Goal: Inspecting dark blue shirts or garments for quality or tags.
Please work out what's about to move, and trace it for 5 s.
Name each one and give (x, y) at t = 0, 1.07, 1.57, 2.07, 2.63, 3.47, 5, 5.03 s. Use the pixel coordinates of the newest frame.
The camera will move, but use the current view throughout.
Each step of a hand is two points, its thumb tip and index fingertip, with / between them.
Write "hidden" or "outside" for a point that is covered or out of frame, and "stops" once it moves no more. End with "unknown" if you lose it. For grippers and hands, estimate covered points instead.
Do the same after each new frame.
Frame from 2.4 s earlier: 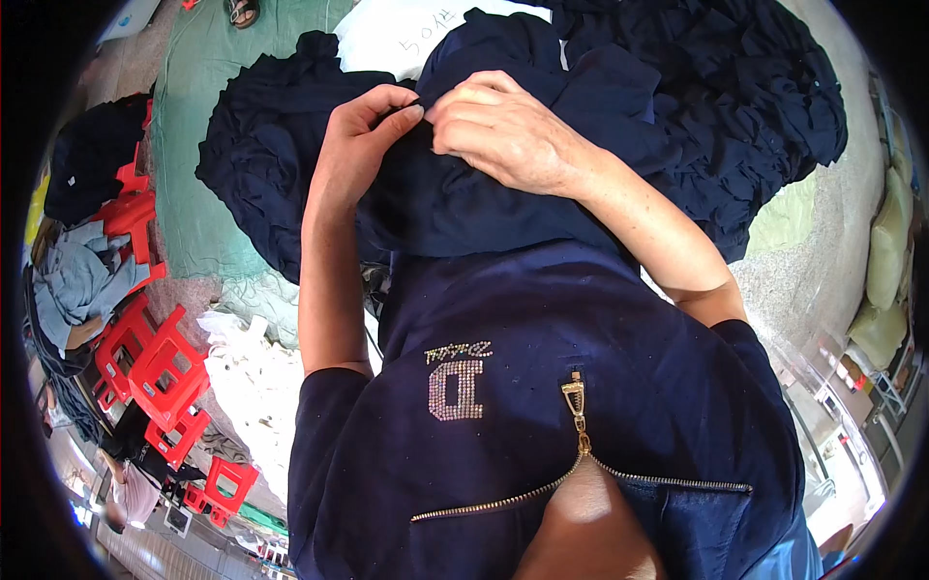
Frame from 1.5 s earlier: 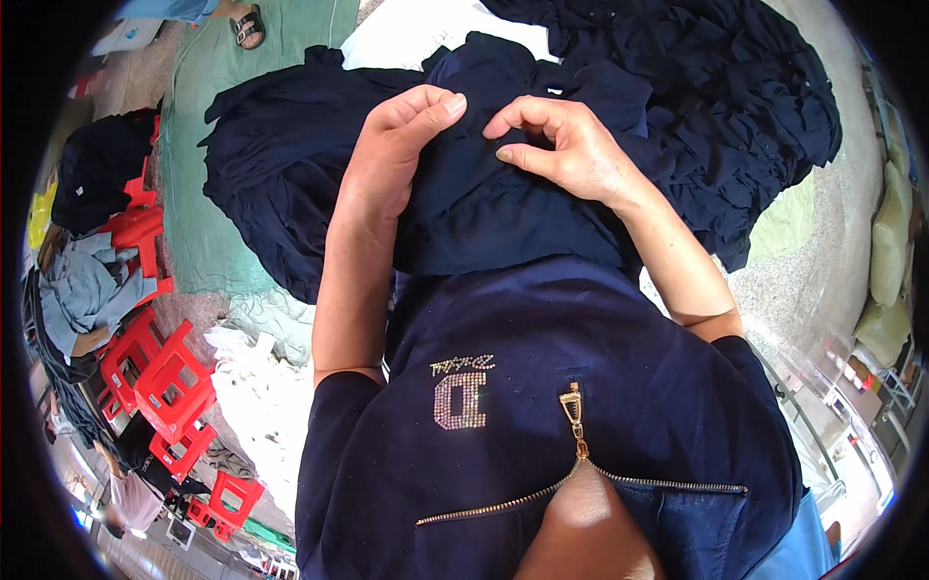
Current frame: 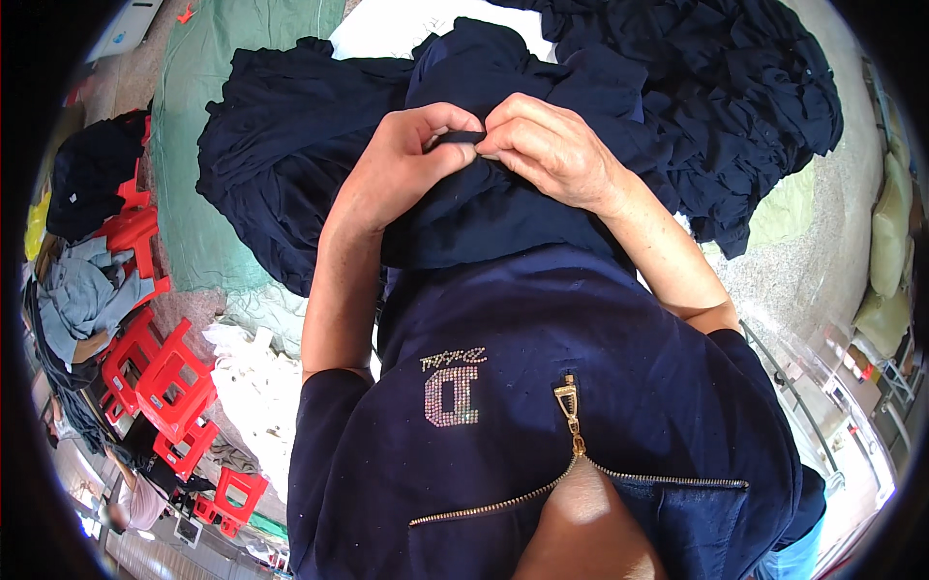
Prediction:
dark navy button shirt: (486, 196) (492, 182) (729, 55) (744, 19) hidden hidden hidden hidden
dark navy button shirt: hidden hidden (639, 153) (639, 153) (465, 156) (624, 140) (672, 119) (666, 116)
left hand: (473, 151)/(479, 140) (461, 140)/(457, 131) (458, 158)/(445, 94) (449, 154)/(427, 92) (388, 205)/(392, 157) (498, 137)/(510, 124) (485, 123)/(487, 123) (484, 123)/(486, 124)
right hand: (490, 155)/(489, 148) (479, 147)/(474, 114) unknown

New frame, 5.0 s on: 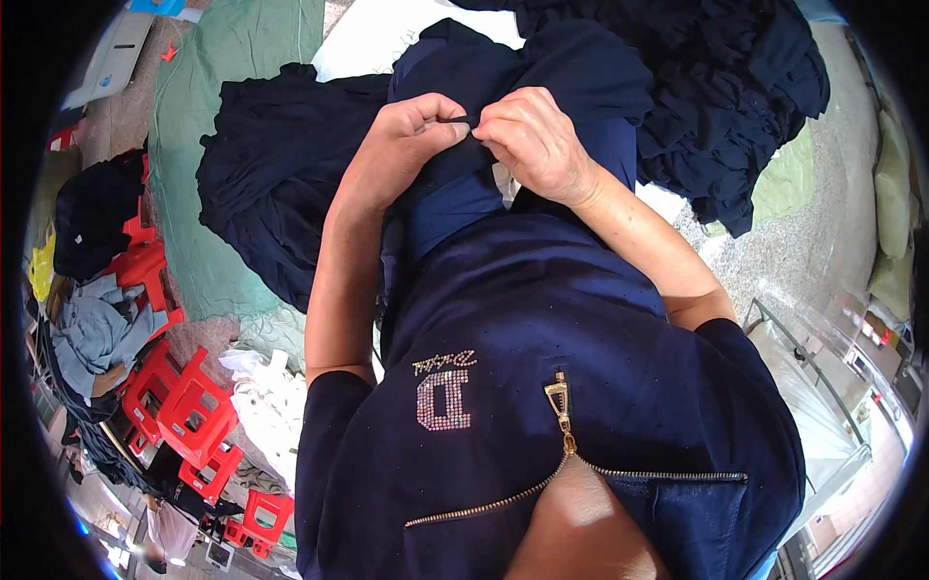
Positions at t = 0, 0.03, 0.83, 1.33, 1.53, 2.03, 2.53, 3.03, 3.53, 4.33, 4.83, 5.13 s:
dark navy button shirt: (501, 84) (499, 83) (463, 81) (491, 16) outside (377, 88) (290, 127) (251, 140) (275, 134) (312, 119) (352, 99) (324, 114)
left hand: (463, 128)/(465, 129) (462, 129)/(464, 130) (463, 148)/(457, 135) (468, 151)/(465, 138) (463, 140)/(465, 127) (413, 126)/(410, 119) (411, 116)/(418, 115) (420, 135)/(428, 130) (430, 147)/(426, 137) (440, 151)/(431, 133) (431, 146)/(434, 141) (415, 137)/(425, 136)
right hand: (480, 139)/(480, 130) (480, 140)/(480, 130) (481, 144)/(487, 141) (490, 149)/(491, 134) (485, 142)/(492, 131) (485, 91)/(467, 83) (455, 168)/(438, 162) (450, 144)/(447, 141) (448, 147)/(449, 142) (461, 142)/(453, 135) (460, 145)/(452, 132) (455, 150)/(452, 146)

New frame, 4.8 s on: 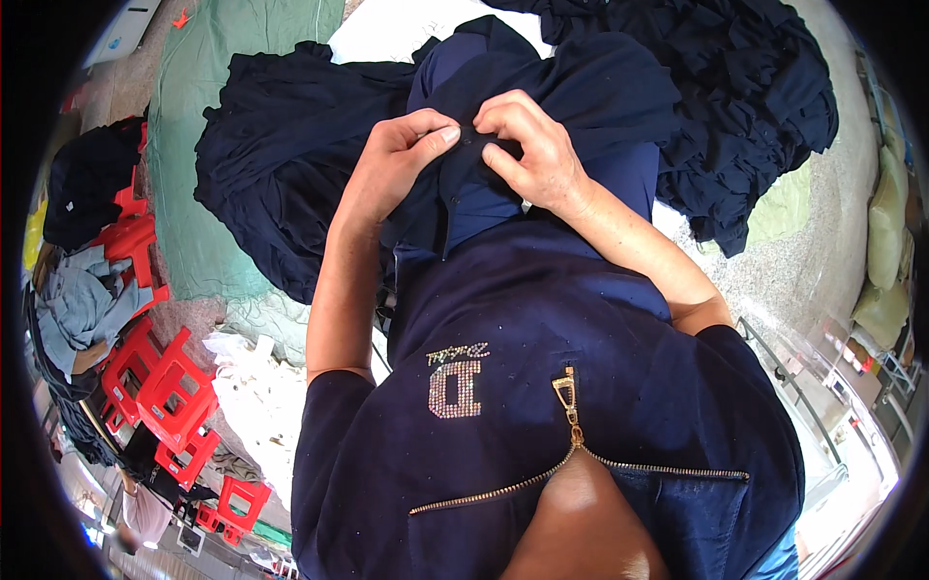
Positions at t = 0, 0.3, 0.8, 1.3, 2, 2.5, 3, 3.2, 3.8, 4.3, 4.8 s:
dark navy button shirt: (537, 87) (533, 89) (535, 93) (536, 93) (547, 89) (521, 106) (512, 94) (518, 86) (521, 94) (526, 97) (530, 98)
left hand: (458, 141)/(460, 136) (444, 130)/(453, 130) (449, 134)/(455, 135) (466, 152)/(458, 142) (460, 146)/(460, 133) (407, 128)/(407, 123) (370, 119)/(384, 106) (412, 128)/(411, 120) (429, 153)/(440, 146) (448, 171)/(437, 151) (446, 181)/(442, 161)
right hand: (487, 144)/(482, 130) (484, 148)/(483, 144) (482, 155)/(484, 151) (482, 152)/(488, 150) (492, 142)/(494, 133) (492, 117)/(472, 106) (458, 169)/(428, 166) (457, 157)/(428, 145) (458, 164)/(451, 155) (457, 158)/(462, 149) (467, 173)/(468, 159)

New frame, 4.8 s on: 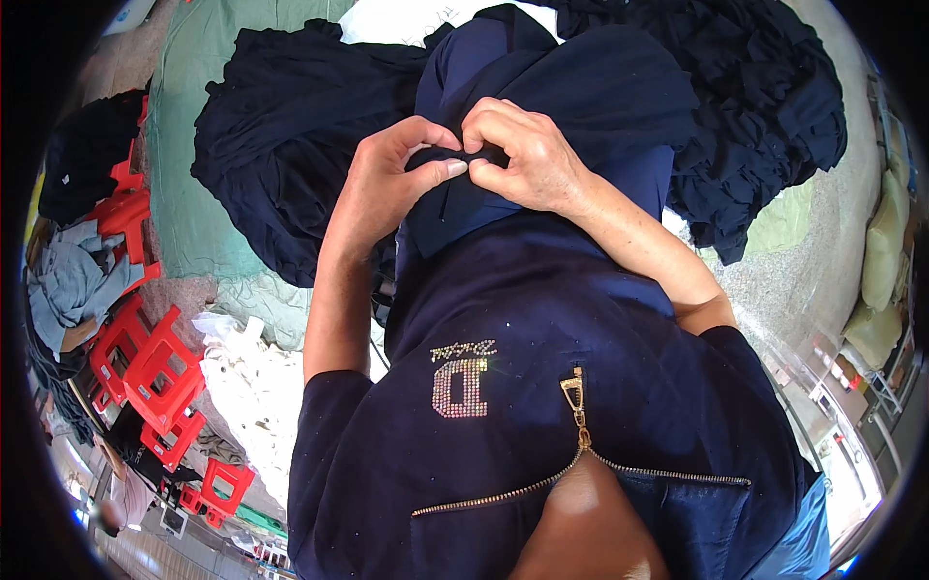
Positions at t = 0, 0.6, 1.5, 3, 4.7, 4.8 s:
dark navy button shirt: (549, 90) (548, 85) outside hidden hidden hidden
stack of dark navy shirts: (287, 130) (287, 130) (287, 130) (281, 111) (624, 219) (560, 188)
dark navy button shirt: hidden hidden hidden (315, 123) (507, 69) (512, 122)
left hand: (456, 168)/(452, 147) (450, 147)/(450, 130) (329, 200)/(314, 192) (248, 148)/(251, 149) (463, 197)/(429, 143) (445, 201)/(428, 168)
right hand: (478, 162)/(480, 146) (479, 144)/(480, 131) (833, 151)/(831, 138) (705, 187)/(699, 184) (667, 129)/(657, 72) (637, 147)/(614, 109)

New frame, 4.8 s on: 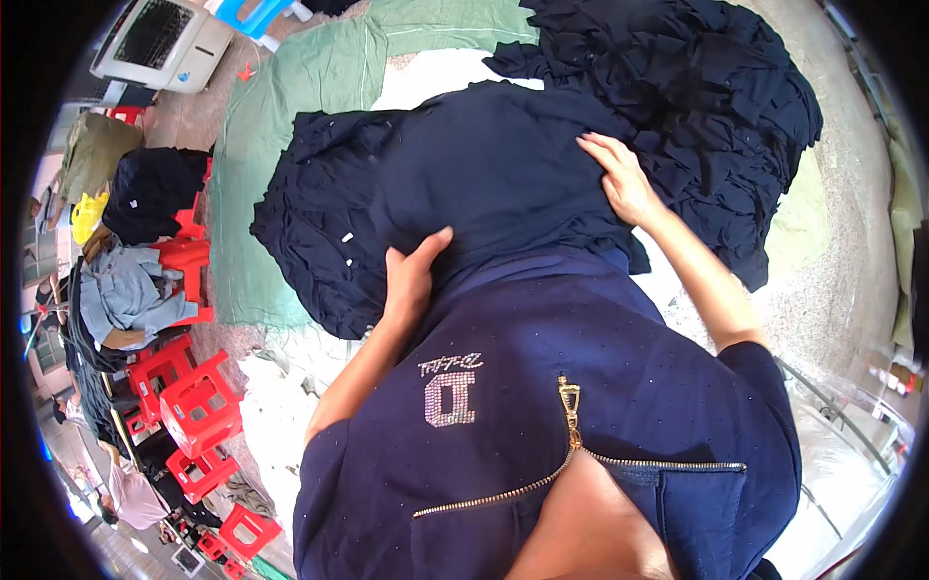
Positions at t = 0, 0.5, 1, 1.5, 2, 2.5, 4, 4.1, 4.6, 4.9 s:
dark navy button shirt: (501, 171) (506, 179) (523, 170) (510, 178) (510, 172) (513, 178) (505, 179) stops
left hand: (442, 227)/(431, 207) (381, 152)/(380, 142) (406, 168)/(404, 153) (428, 154)/(428, 143) (478, 119)/(475, 100) (480, 127)/(477, 125) (455, 107)/(465, 110) (454, 103)/(461, 107) (450, 102)/(459, 105) (475, 115)/(478, 116)
right hand: (611, 173)/(580, 144) (581, 118)/(576, 95) (696, 125)/(685, 112) (510, 149)/(502, 131) (501, 117)/(495, 111) (497, 139)/(495, 136) (489, 140)/(479, 133) (494, 141)/(481, 132) (485, 136)/(475, 127) (495, 154)/(486, 149)

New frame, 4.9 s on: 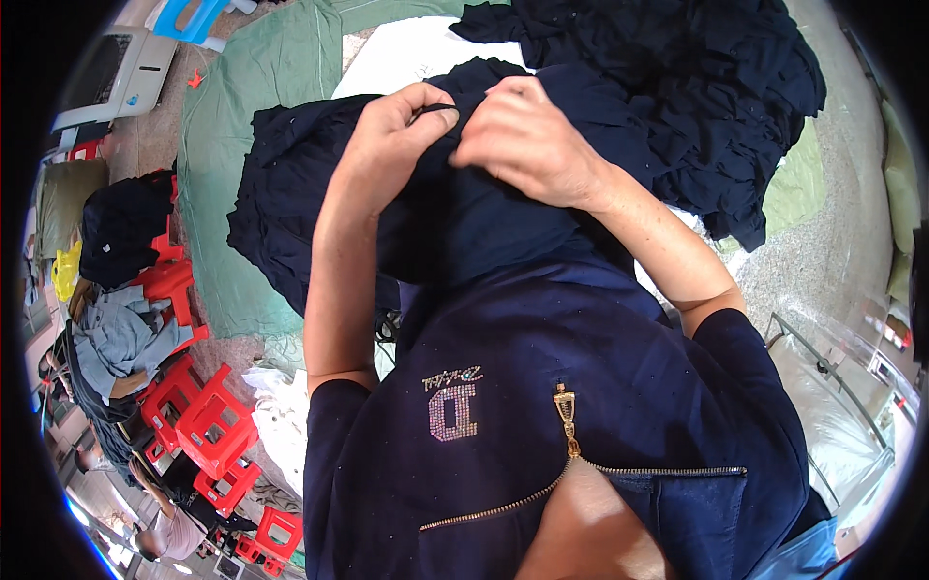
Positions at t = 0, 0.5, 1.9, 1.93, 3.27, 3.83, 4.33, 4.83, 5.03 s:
left hand: (451, 113)/(454, 111) (453, 132)/(457, 124) (405, 132)/(399, 124) (399, 133)/(394, 126) (397, 134)/(406, 132) (407, 136)/(415, 135) (416, 148)/(415, 138) (424, 163)/(426, 149) (415, 159)/(423, 150)
right hand: (479, 157)/(469, 156) (474, 143)/(482, 139) (493, 111)/(479, 96) (485, 113)/(468, 96) (438, 150)/(436, 148) (433, 148)/(445, 147) (433, 151)/(437, 151) (435, 158)/(428, 147) (445, 169)/(441, 165)

